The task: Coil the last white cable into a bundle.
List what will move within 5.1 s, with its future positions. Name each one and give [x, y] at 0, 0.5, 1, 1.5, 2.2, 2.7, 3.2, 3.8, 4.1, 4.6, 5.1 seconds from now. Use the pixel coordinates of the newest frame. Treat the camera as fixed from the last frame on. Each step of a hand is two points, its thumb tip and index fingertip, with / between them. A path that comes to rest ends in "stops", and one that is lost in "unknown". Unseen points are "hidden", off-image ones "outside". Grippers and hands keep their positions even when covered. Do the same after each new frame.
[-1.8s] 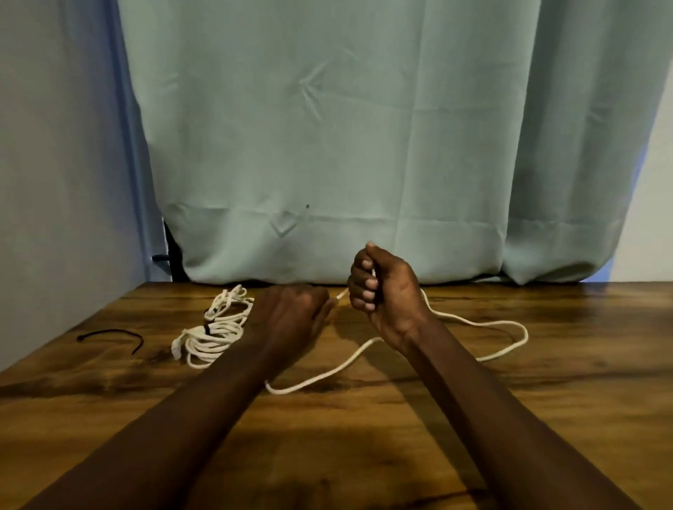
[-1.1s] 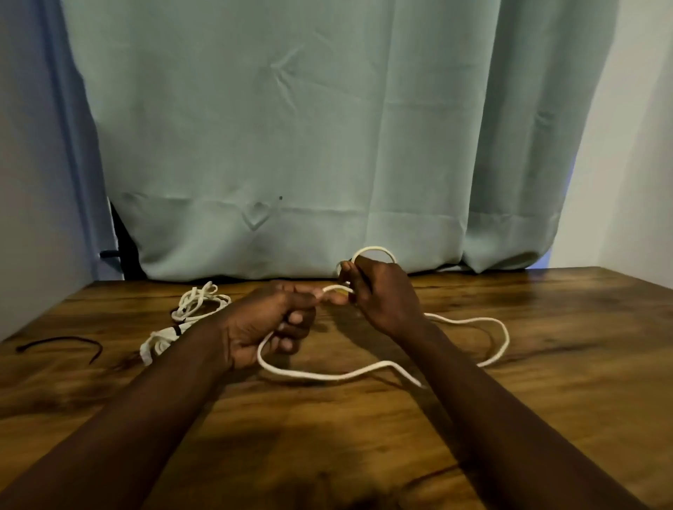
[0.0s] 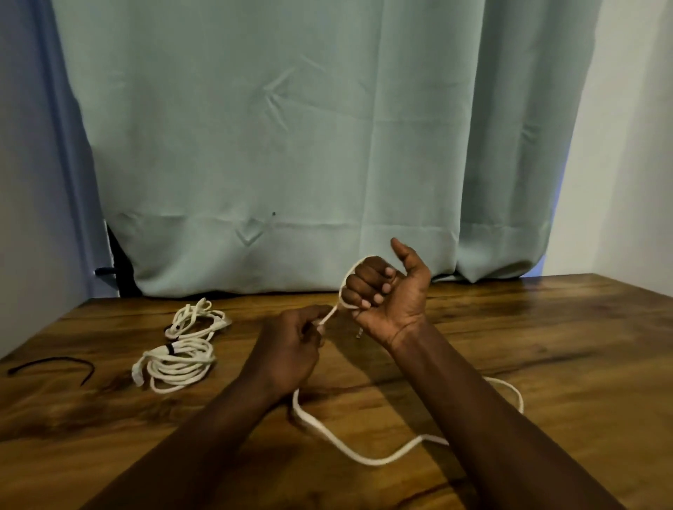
white ethernet cable: [341, 300] [350, 326] [312, 294] [290, 335] [287, 343] [357, 299] [347, 399] [308, 365] [299, 368] [299, 361] [347, 315]
left hand: [320, 321]/[339, 313] [351, 335]/[362, 342] [300, 284]/[297, 287] [291, 281]/[306, 299] [294, 282]/[302, 309] [305, 339]/[310, 321] [327, 337]/[339, 343] [306, 293]/[298, 314] [296, 281]/[300, 307] [297, 280]/[298, 308] [303, 321]/[310, 328]
right hand: [388, 243]/[392, 278] [351, 254]/[362, 291] [310, 268]/[327, 307] [306, 269]/[311, 300] [310, 287]/[331, 306] [398, 270]/[398, 285] [318, 272]/[317, 306] [307, 280]/[321, 319] [301, 281]/[306, 321] [303, 284]/[324, 313] [375, 275]/[378, 291]

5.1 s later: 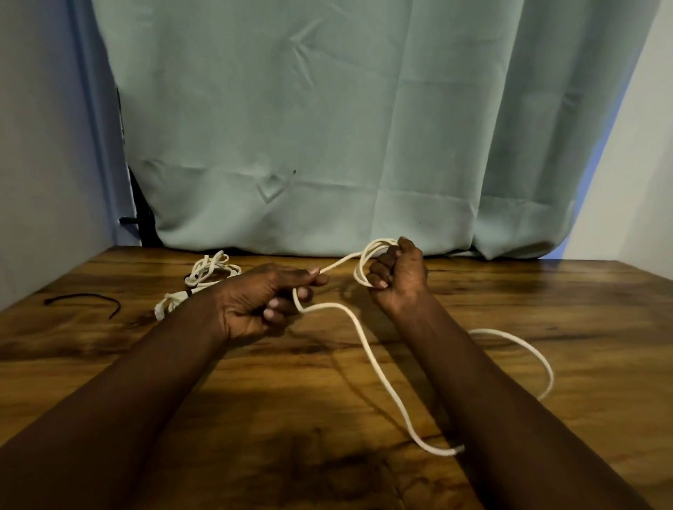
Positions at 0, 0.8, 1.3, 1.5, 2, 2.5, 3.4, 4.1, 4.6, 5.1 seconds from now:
white ethernet cable: [361, 276] [354, 260] [348, 235] [317, 268] [300, 290] [295, 295] [369, 266] [326, 285] [316, 273] [345, 260]
left hand: [318, 275]/[324, 283] [318, 280]/[307, 290] [329, 311]/[332, 313] [298, 273]/[315, 285] [306, 236]/[314, 264] [308, 254]/[319, 273] [329, 315]/[333, 290] [318, 295]/[342, 299] [294, 243]/[312, 262] [327, 252]/[328, 227]
right hand: [392, 240]/[393, 255] [383, 227]/[381, 238] [313, 250]/[333, 265] [325, 245]/[335, 271] [326, 235]/[334, 267] [321, 237]/[320, 269] [407, 248]/[404, 254] [335, 243]/[330, 267] [329, 232]/[338, 272] [362, 230]/[376, 257]

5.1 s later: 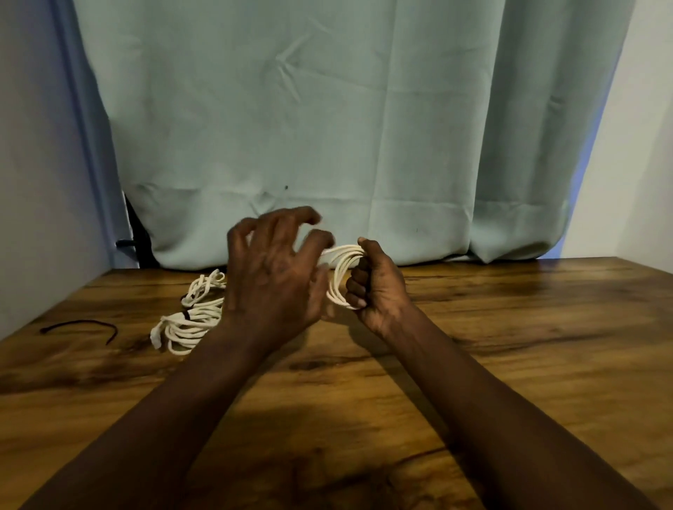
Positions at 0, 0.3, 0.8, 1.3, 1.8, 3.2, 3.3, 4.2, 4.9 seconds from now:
white ethernet cable: [340, 273] [356, 264] [369, 268] [345, 278] [321, 292] [335, 296] [332, 295] [314, 308] [267, 329]
left hand: [320, 267]/[320, 242] [316, 304]/[325, 285] [326, 274]/[320, 293] [346, 298]/[351, 316] [322, 266]/[334, 294] [341, 284]/[346, 289] [336, 282]/[343, 292] [311, 273]/[329, 265] [254, 289]/[268, 286]
right hand: [356, 242]/[370, 268] [392, 236]/[392, 259] [406, 241]/[401, 260] [372, 240]/[355, 261] [327, 249]/[303, 286] [354, 247]/[341, 267] [344, 240]/[313, 285] [334, 259]/[323, 290] [267, 277]/[271, 292]

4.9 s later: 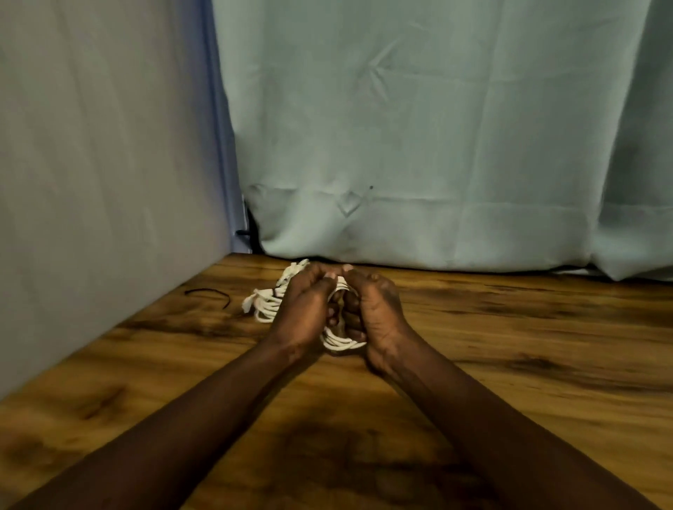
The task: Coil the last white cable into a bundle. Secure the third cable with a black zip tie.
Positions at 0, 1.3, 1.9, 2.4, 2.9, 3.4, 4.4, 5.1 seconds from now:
white ethernet cable: [339, 315] [321, 323] [332, 307] [358, 302] [376, 307] [355, 311] [348, 298] [347, 307]
black zip tie: [210, 290] [267, 308] [324, 309] [373, 273] [388, 274] [357, 274] [347, 287] [345, 301]
left hand: [331, 279]/[343, 277] [274, 308]/[281, 304] [303, 305]/[305, 299] [353, 290]/[348, 285] [368, 302]/[375, 297] [348, 275]/[357, 274] [344, 276]/[344, 270] [341, 279]/[344, 278]
right hand: [342, 269]/[344, 282] [347, 285]/[336, 284] [354, 274]/[346, 269] [372, 266]/[368, 264] [383, 272]/[368, 276] [359, 274]/[352, 288] [351, 278]/[346, 281] [348, 286]/[348, 302]

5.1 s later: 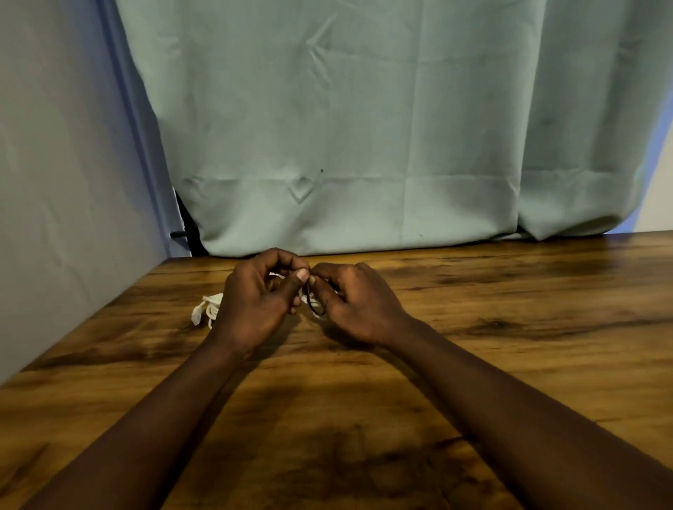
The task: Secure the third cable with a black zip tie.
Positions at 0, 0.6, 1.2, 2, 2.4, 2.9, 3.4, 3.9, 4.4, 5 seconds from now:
white ethernet cable: [313, 301] [321, 317] [318, 322] [303, 326] [298, 327] [304, 322] [298, 325] [291, 322] [285, 331] [285, 322]
black zip tie: [311, 294] [299, 276] [303, 284] [285, 280] [279, 278] [289, 264] [292, 287] [276, 278] [281, 292] [275, 278]
left hand: [303, 272]/[306, 270] [276, 249]/[282, 254] [282, 258]/[286, 262] [259, 240]/[265, 242] [246, 233]/[253, 237] [302, 261]/[302, 263] [285, 261]/[279, 267] [276, 263]/[268, 266] [276, 264]/[269, 270] [269, 258]/[262, 258]
right hand: [311, 278]/[314, 295] [311, 274]/[302, 279] [309, 282]/[307, 296] [291, 268]/[288, 286] [285, 280]/[281, 286] [298, 273]/[300, 288] [293, 282]/[294, 297] [281, 287]/[284, 299] [275, 287]/[283, 297] [282, 282]/[279, 292]

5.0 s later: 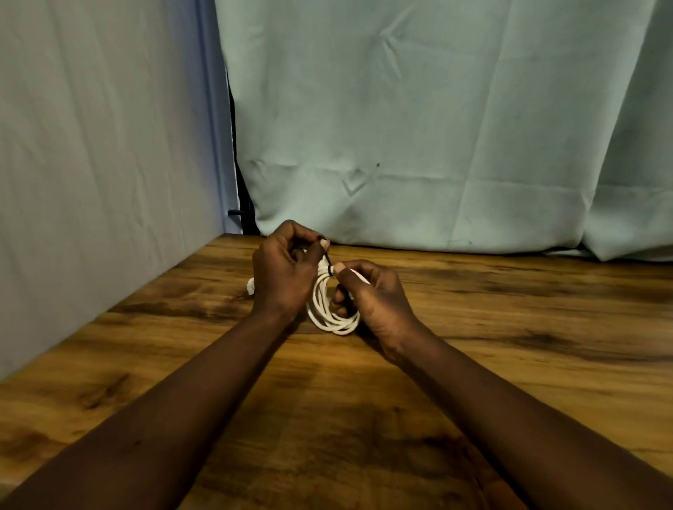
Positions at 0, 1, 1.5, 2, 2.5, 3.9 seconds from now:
white ethernet cable: [332, 303] [344, 304] [348, 302] [359, 294] [348, 300] [352, 289]
black zip tie: [328, 261] [349, 282] [345, 273] [349, 267] [352, 256] [353, 257]
left hand: [325, 241]/[319, 241] [341, 285]/[345, 269] [348, 281]/[344, 266] [346, 276]/[340, 265] [348, 264]/[351, 264] [345, 255]/[347, 241]
right hand: [334, 265]/[330, 275] [350, 255]/[340, 274] [345, 281]/[345, 274] [358, 278]/[344, 272] [350, 272]/[354, 276] [353, 264]/[360, 250]

